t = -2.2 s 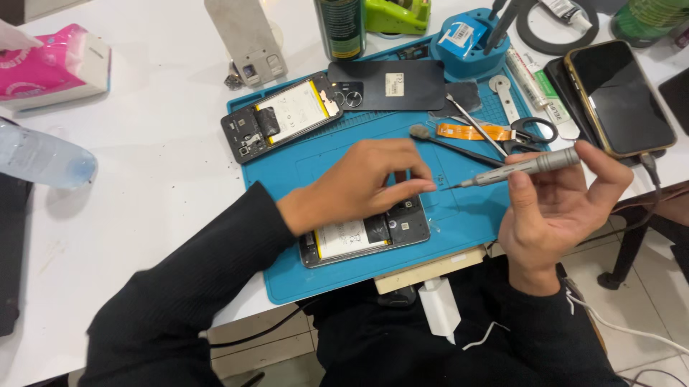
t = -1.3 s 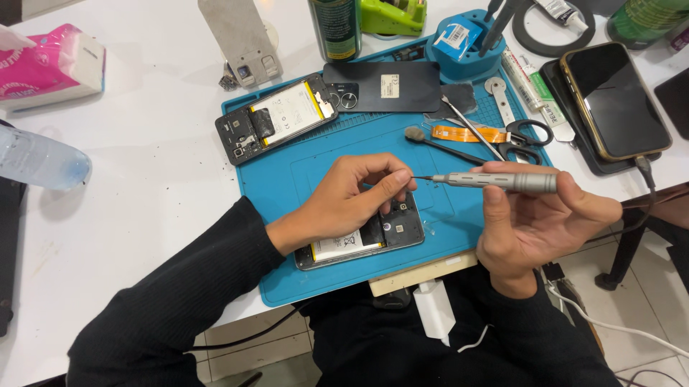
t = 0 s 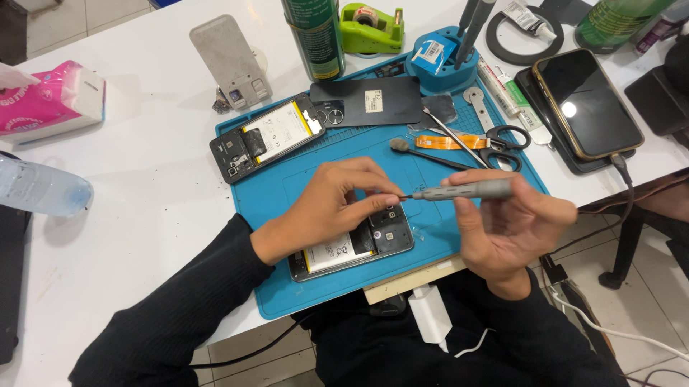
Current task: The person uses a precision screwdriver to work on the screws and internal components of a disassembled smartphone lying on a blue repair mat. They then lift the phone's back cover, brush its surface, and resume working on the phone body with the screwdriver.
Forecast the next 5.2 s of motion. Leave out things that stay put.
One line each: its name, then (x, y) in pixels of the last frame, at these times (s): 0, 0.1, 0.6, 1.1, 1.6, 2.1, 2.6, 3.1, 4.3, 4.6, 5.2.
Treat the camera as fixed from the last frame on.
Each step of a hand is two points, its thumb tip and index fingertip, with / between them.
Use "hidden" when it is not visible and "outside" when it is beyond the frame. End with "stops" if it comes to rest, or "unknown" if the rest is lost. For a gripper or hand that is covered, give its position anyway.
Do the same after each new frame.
gray precision screwdriver: (461, 191) (445, 189) (426, 180) (416, 184) (414, 187) (423, 181) (478, 145) (482, 138) (451, 177) (448, 178) (439, 179)
left hand: (393, 203)/(399, 197) (391, 205)/(394, 195) (405, 237)/(405, 200) (402, 233)/(401, 200) (405, 229)/(398, 196) (361, 135)/(388, 156) (377, 144)/(391, 153) (412, 190)/(407, 185) (372, 164)/(377, 184) (369, 164)/(371, 187) (369, 170)/(371, 191)
right hand: (459, 196)/(512, 181) (440, 200)/(483, 180) (423, 190)/(441, 162) (420, 191)/(428, 167) (411, 201)/(420, 174) (425, 193)/(430, 165) (473, 151)/(508, 122) (475, 146)/(519, 115) (451, 178)/(506, 171) (450, 179)/(505, 172) (440, 183)/(493, 175)

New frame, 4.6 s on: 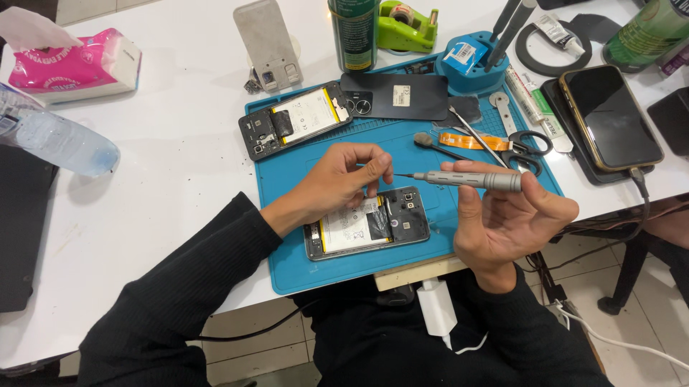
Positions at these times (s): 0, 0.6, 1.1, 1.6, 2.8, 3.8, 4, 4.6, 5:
gray precision screwdriver: (465, 178) (457, 178) (459, 178) (458, 179) (451, 182) (433, 200) (430, 202) (426, 198) (423, 211)
left hand: (387, 159)/(385, 184) (386, 166)/(385, 187) (390, 170)/(388, 190) (387, 170)/(386, 190) (379, 177)/(378, 196) (403, 244)/(405, 218) (403, 247)/(405, 219) (393, 190)/(399, 179) (387, 161)/(402, 170)
right hand: (466, 180)/(524, 177) (457, 183)/(512, 178) (459, 181)/(513, 176) (460, 183)/(513, 176) (450, 188)/(501, 174) (433, 214)/(454, 186) (431, 214)/(451, 187) (433, 223)/(445, 189) (429, 223)/(431, 196)

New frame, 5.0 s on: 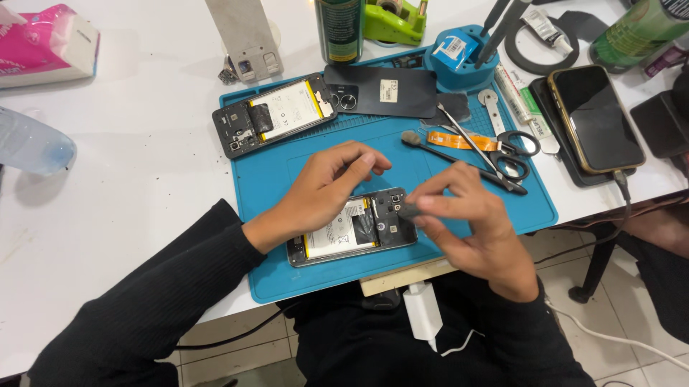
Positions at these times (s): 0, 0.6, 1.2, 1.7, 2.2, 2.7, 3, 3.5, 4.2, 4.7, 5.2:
gray precision screwdriver: (409, 211) (494, 148) (486, 149) (460, 170) (470, 169) (469, 168) (468, 169) (461, 175) (463, 175) (460, 176) (457, 177)
left hand: (372, 158)/(386, 167) (424, 182)/(428, 174) (397, 140)/(398, 136) (377, 165)/(376, 163) (369, 204)/(373, 192) (372, 201)/(364, 190) (387, 177)/(378, 177) (388, 174)/(388, 180) (387, 174)/(386, 182) (386, 175)/(383, 184) (388, 176)/(385, 188)
right hand: (414, 222)/(418, 197) (489, 154)/(543, 129) (480, 155)/(533, 131) (453, 178)/(507, 154) (466, 174)/(519, 154) (463, 174)/(516, 153) (464, 175)/(520, 157) (463, 179)/(517, 176) (463, 179)/(520, 176) (461, 181)/(515, 177) (458, 181)/(513, 172)

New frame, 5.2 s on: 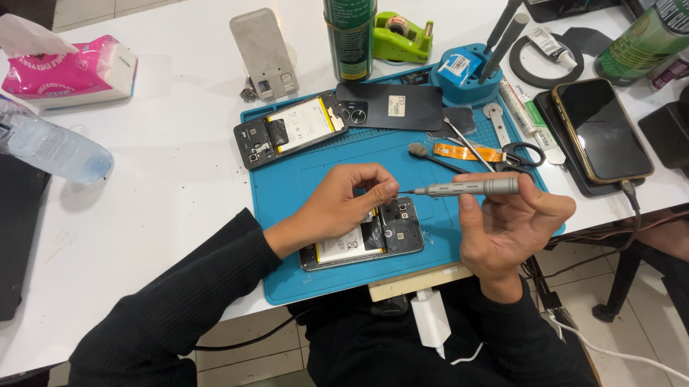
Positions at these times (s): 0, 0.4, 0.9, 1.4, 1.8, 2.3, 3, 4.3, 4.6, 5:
gray precision screwdriver: (465, 188) (460, 191) (460, 191) (460, 191) (458, 190) (416, 192) (407, 190) (432, 174) (499, 146) (492, 155)
left hand: (398, 187)/(396, 199) (394, 192)/(390, 195) (394, 185)/(388, 202) (394, 186)/(389, 201) (393, 193)/(391, 195) (381, 212)/(380, 212) (391, 202)/(382, 213) (382, 172)/(393, 185) (413, 194)/(412, 191) (430, 201)/(428, 196)
right hand: (467, 191)/(521, 183) (460, 196)/(514, 184) (464, 194)/(517, 189) (464, 195)/(513, 187) (459, 196)/(511, 182) (417, 205)/(433, 181) (415, 202)/(414, 176) (432, 179)/(454, 146) (491, 151)/(527, 120) (485, 159)/(525, 132)

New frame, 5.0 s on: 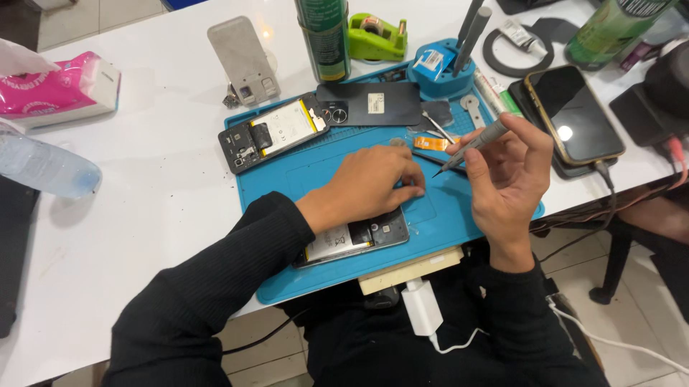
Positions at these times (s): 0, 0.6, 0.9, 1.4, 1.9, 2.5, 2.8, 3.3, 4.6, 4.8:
gray precision screwdriver: (474, 145) (470, 148) (477, 147) (468, 190) (455, 191) (459, 192) (464, 197) (463, 197) (461, 191) (458, 190)
left hand: (418, 195)/(417, 191) (385, 181)/(376, 176) (374, 157)/(368, 161) (376, 175)/(386, 188) (385, 183)/(387, 198) (391, 201)/(392, 206) (391, 199)/(391, 209) (390, 200)/(390, 212) (390, 198)/(391, 201) (388, 203)/(387, 203)
right hand: (468, 150)/(502, 121) (464, 152)/(497, 123) (473, 150)/(509, 123) (467, 185)/(523, 190) (454, 189)/(506, 189) (456, 193)/(509, 186) (465, 196)/(521, 189) (464, 196)/(518, 190) (459, 190)/(515, 180) (456, 189)/(511, 180)

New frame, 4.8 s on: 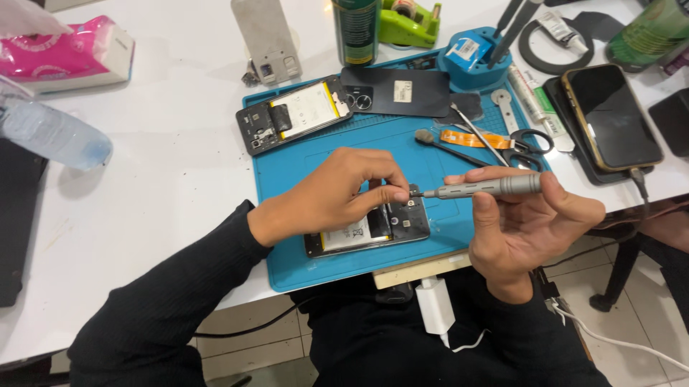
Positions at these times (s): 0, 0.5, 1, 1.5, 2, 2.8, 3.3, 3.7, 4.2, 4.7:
gray precision screwdriver: (481, 188) (475, 179) (470, 203) (464, 218) (457, 217) (446, 225) (446, 222) (440, 224) (443, 219) (516, 154)
left hand: (406, 197)/(403, 196) (399, 169)/(407, 200) (421, 241)/(420, 233) (423, 244)/(412, 234) (420, 256)/(421, 234) (393, 174)/(396, 179) (398, 179)/(399, 182) (398, 181)/(399, 186) (397, 183)/(397, 186) (426, 193)/(422, 184)
right hand: (479, 187)/(540, 182) (475, 179)/(529, 161) (468, 208)/(511, 178) (457, 226)/(501, 200) (449, 229)/(477, 197) (446, 243)/(470, 221) (437, 237)/(459, 202) (439, 245)/(452, 216) (431, 236)/(454, 207) (505, 158)/(564, 136)

